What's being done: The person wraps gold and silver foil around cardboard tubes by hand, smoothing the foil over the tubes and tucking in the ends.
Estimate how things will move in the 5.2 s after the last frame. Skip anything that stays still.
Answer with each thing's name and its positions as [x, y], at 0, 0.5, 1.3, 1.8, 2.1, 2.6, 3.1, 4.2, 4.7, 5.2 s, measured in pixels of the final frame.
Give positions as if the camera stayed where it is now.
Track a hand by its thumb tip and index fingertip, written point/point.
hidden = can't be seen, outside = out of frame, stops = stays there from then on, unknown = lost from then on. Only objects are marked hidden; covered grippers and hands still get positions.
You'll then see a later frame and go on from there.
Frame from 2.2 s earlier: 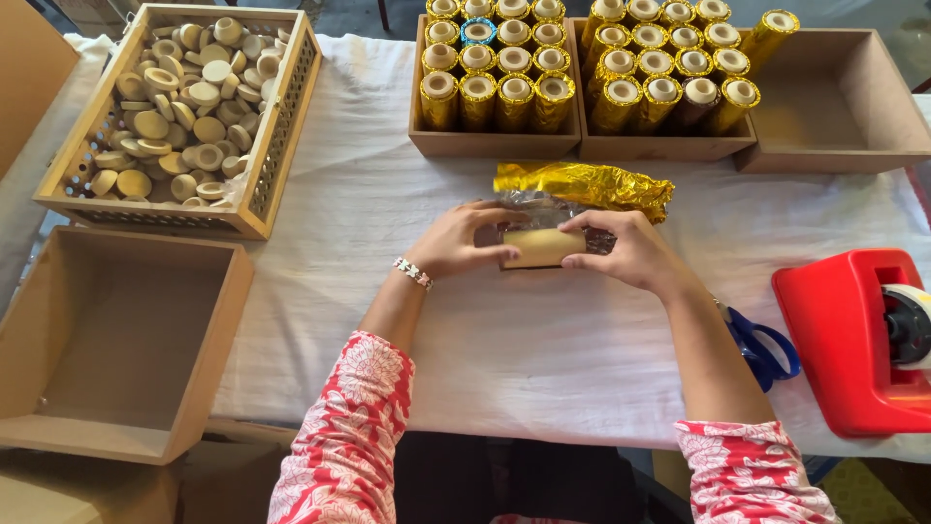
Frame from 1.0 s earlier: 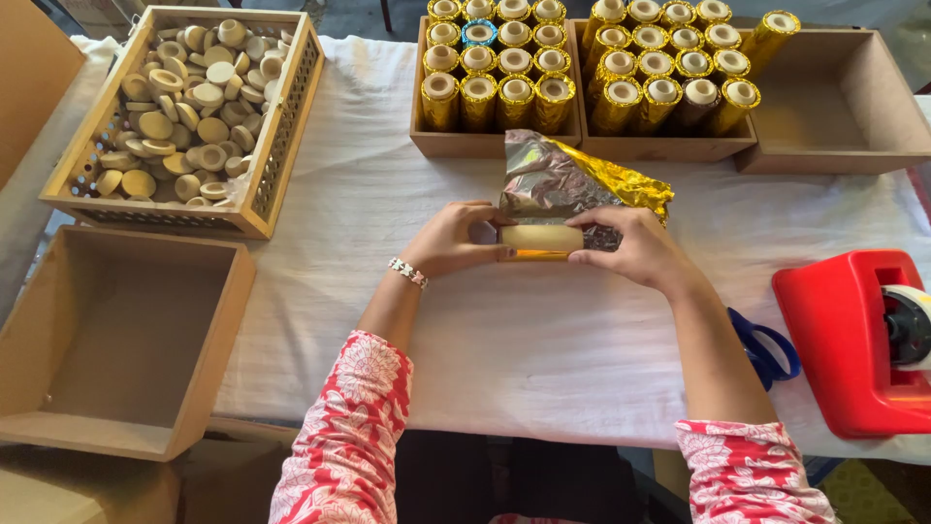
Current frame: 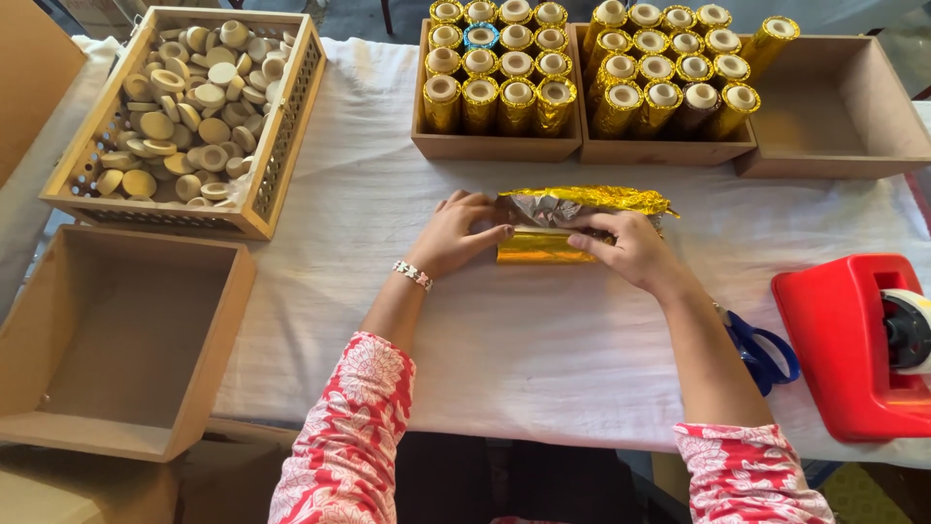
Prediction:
left hand: [508, 235]/[502, 225] [522, 242]/[509, 228] [516, 261]/[521, 220] [496, 206]/[501, 215] [511, 231]/[506, 219] [520, 256]/[520, 233] [510, 274]/[513, 227] [510, 247]/[503, 240] [505, 234]/[506, 227] [495, 220]/[506, 210]
right hand: [569, 243]/[570, 225] [573, 234]/[569, 221] [563, 259]/[566, 225] [572, 265]/[565, 233] [572, 266]/[564, 234] [570, 265]/[563, 233] [570, 263]/[564, 228] [569, 258]/[565, 227] [562, 265]/[556, 225] [563, 272]/[556, 230]

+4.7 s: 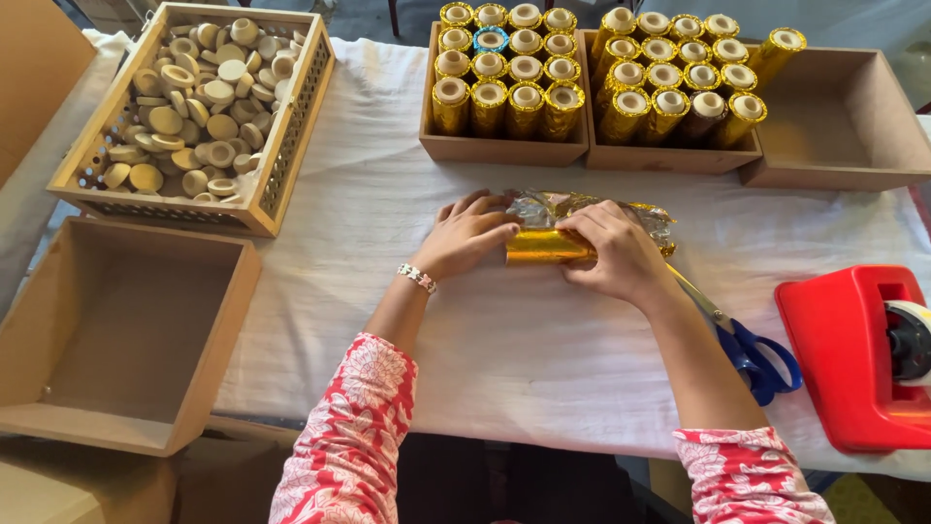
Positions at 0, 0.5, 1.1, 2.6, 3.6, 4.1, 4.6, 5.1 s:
cardboard tube: [550, 246] [551, 250] [552, 232] [551, 225] [549, 216] [544, 233] stops
left hand: [511, 235]/[511, 229] [500, 220]/[512, 211] [499, 215]/[506, 208] [516, 245]/[522, 210] [530, 235]/[527, 174] [516, 248]/[528, 204] [525, 259]/[539, 201] [522, 252]/[542, 204]
right hand: [567, 267]/[562, 227] [568, 274]/[562, 231] [564, 256]/[569, 216] [578, 254]/[571, 211] [571, 237]/[579, 205] [575, 257]/[577, 206] [565, 257]/[570, 216] [583, 233]/[580, 227]

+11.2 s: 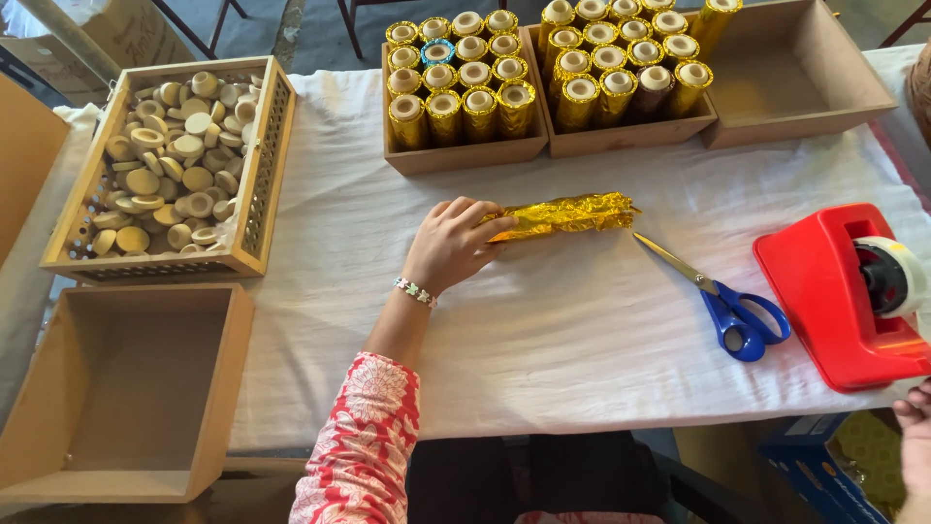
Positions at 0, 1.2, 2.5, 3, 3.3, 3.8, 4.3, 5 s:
cardboard tube: [524, 223] [509, 223] [509, 223] [514, 222] [513, 215] [500, 220] [499, 230] [498, 234]
gold and silver foil sheet: [560, 217] [549, 215] [550, 216] [544, 216] [548, 199] [498, 176] [503, 191] [500, 197]
left hand: [504, 244]/[513, 222] [500, 243]/[505, 225] [501, 245]/[506, 227] [508, 248]/[511, 186] [503, 241]/[503, 180] [505, 236]/[476, 173] [482, 227]/[465, 187] [488, 230]/[481, 200]
right hand: outside/[924, 398] [532, 227]/[520, 231] [523, 230]/[526, 248] [578, 179]/[583, 199] [623, 168]/[620, 188] [627, 161]/[622, 184] [565, 196]/[550, 198] [530, 228]/[520, 206]

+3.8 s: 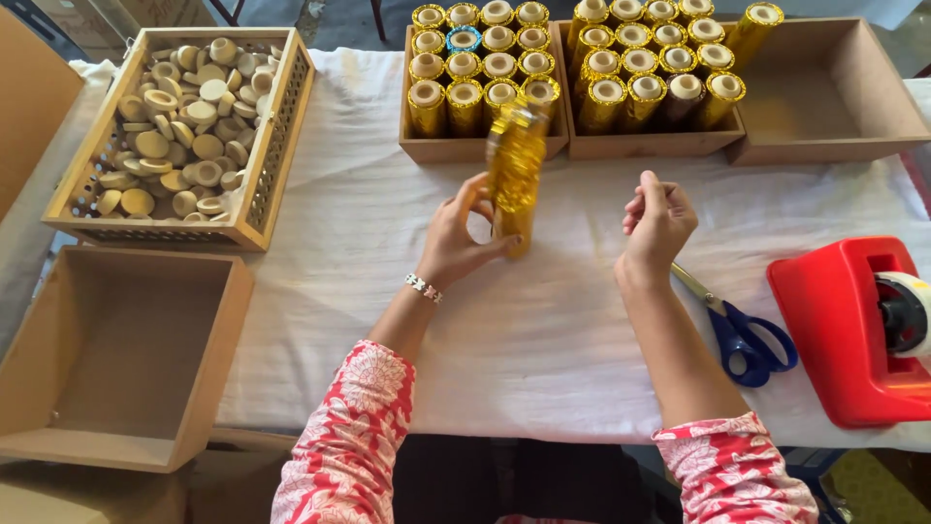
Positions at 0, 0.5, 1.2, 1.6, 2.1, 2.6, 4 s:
cardboard tube: [514, 223] [512, 234] stops
gold and silver foil sheet: [516, 178] [520, 194] [517, 200] [507, 216] [515, 215] [507, 214] [510, 234]
left hand: [518, 239]/[493, 171] [495, 230]/[481, 186] [502, 233]/[497, 201] [507, 243]/[502, 209] [507, 223]/[497, 214] [503, 216]/[487, 205] [505, 236]/[500, 207]
right hand: [651, 173]/[644, 197] [585, 205]/[569, 205] [545, 234]/[537, 211] [533, 237]/[529, 211] [523, 246]/[525, 212] stops

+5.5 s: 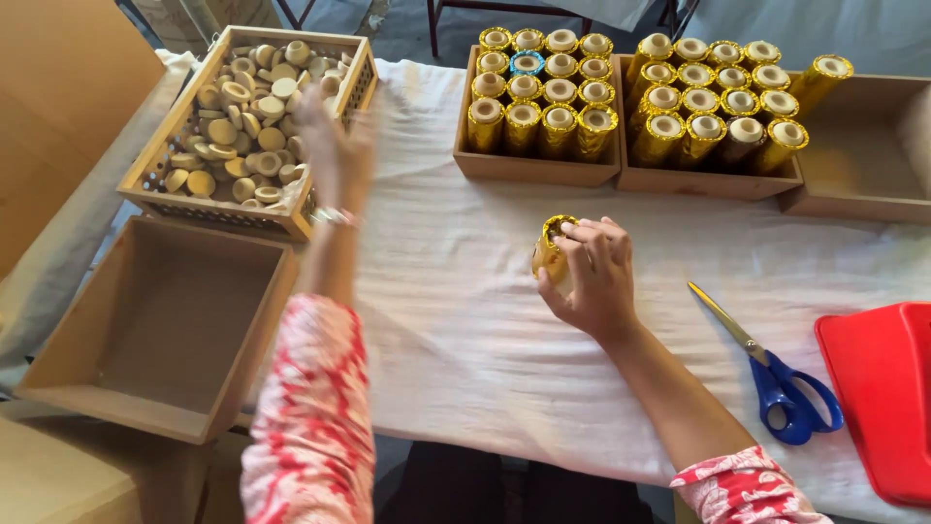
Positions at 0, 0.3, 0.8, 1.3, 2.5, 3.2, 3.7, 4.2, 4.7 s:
round wooden cap: hidden hidden [280, 93] [395, 44] [565, 229] stops
left hand: [368, 106]/[320, 77] [278, 133]/[283, 67] [296, 106]/[285, 100] [401, 62]/[396, 47] [574, 275]/[567, 231] [573, 278]/[568, 228] [569, 269]/[567, 226] [569, 269]/[566, 232] [575, 277]/[569, 223]
right hand: [544, 267]/[559, 241] [548, 263]/[560, 237] [549, 264]/[561, 239] [555, 263]/[566, 235] [573, 276]/[563, 222] [563, 271]/[560, 230] [548, 265]/[558, 230] [543, 265]/[558, 222] [552, 265]/[566, 230]

